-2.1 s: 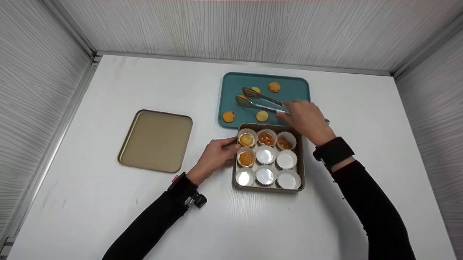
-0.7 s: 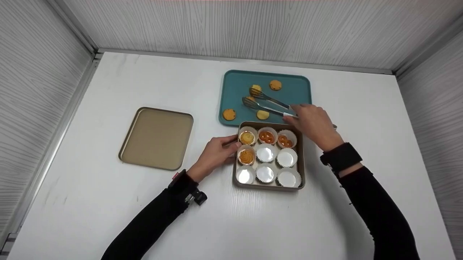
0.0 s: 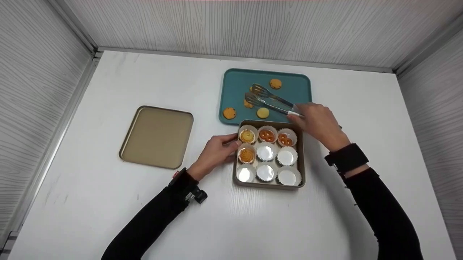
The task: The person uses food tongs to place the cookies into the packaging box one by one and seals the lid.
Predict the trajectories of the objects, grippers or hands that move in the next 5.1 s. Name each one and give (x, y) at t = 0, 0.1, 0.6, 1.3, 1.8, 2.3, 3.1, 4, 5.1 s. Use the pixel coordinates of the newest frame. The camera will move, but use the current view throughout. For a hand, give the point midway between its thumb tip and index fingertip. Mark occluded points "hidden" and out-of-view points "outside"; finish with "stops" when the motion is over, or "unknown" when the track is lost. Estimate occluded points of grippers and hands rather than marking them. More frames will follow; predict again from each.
metal food tongs: (283, 106) (284, 108) (283, 108) (286, 107) (287, 108) (289, 107) (292, 103) (285, 100) (294, 103)
golden-orange ridged cookie: (248, 103) (250, 102) (250, 101) (255, 100) (256, 101) (257, 101) (257, 103) (258, 103) (262, 103)
right hand: (289, 113) (288, 113) (287, 113) (294, 116) (294, 115) (295, 111) (299, 110) (290, 107) (300, 109)

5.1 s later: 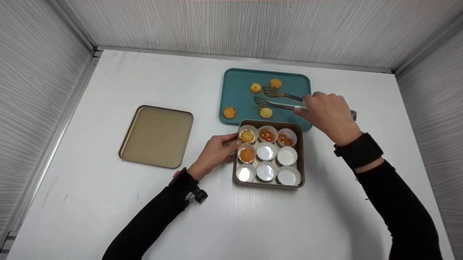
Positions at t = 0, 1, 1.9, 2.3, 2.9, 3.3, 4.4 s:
metal food tongs: (294, 103) (296, 107) (297, 107) (299, 110) (304, 111) (305, 110) (315, 145)
golden-orange ridged cookie: (263, 103) (272, 102) (273, 102) (274, 102) (276, 100) (276, 99) (273, 131)
right hand: (300, 108) (301, 110) (301, 110) (302, 112) (308, 114) (310, 114) (320, 147)

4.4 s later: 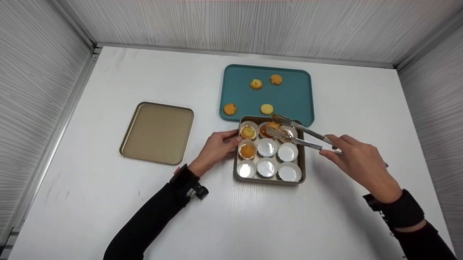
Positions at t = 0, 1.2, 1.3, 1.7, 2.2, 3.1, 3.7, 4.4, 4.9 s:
metal food tongs: (315, 141) (307, 153) (307, 153) (309, 150) (307, 109) (288, 94) (286, 95) (289, 99) (291, 100)
golden-orange ridged cookie: (273, 127) (266, 148) stops
right hand: (320, 143) (313, 154) (311, 153) (313, 149) (311, 112) (292, 96) (287, 97) (290, 105) (291, 104)

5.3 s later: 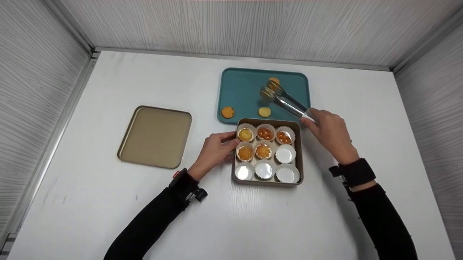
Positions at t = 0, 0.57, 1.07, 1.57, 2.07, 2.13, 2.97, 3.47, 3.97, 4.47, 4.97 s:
metal food tongs: hidden (310, 127) (323, 143) (330, 157) (326, 162) (326, 162) (325, 162) (325, 164) (328, 166) (328, 164) (330, 161)
yellow swirl butter cookie: hidden (278, 109) (287, 124) (291, 142) (287, 152) stops

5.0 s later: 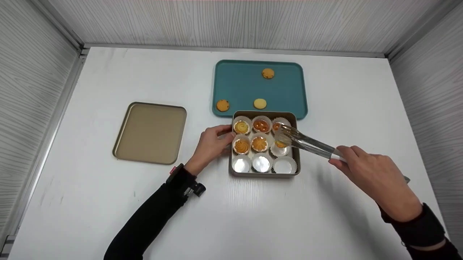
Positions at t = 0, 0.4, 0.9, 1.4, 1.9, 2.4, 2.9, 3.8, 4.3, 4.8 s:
metal food tongs: (326, 151) (325, 150) (321, 135) (304, 103) (300, 104) (301, 103) (300, 105) (309, 107) (309, 125) (296, 156)
smooth pale yellow round cookie: (260, 104) (260, 104) (260, 104) (260, 104) (261, 101) (266, 95) (267, 93) (273, 88) (264, 107) (248, 151)
right hand: (334, 155) (336, 155) (326, 135) (307, 104) (301, 104) (305, 105) (304, 107) (311, 109) (314, 127) (300, 157)

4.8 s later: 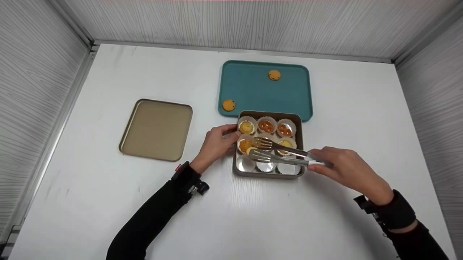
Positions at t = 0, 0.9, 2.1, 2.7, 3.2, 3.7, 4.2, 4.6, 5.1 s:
metal food tongs: (300, 157) (294, 162) (311, 103) (305, 93) (302, 91) (301, 90) (302, 91) (306, 94) (310, 97)
smooth pale yellow round cookie: (252, 151) (244, 164) stops
orange chocolate chip cookie: (274, 74) (274, 74) (274, 74) (274, 74) (276, 73) (278, 73) (278, 73) (280, 75) (283, 77)
right hand: (304, 159) (295, 161) (315, 108) (307, 97) (304, 94) (303, 96) (304, 97) (309, 100) (314, 103)

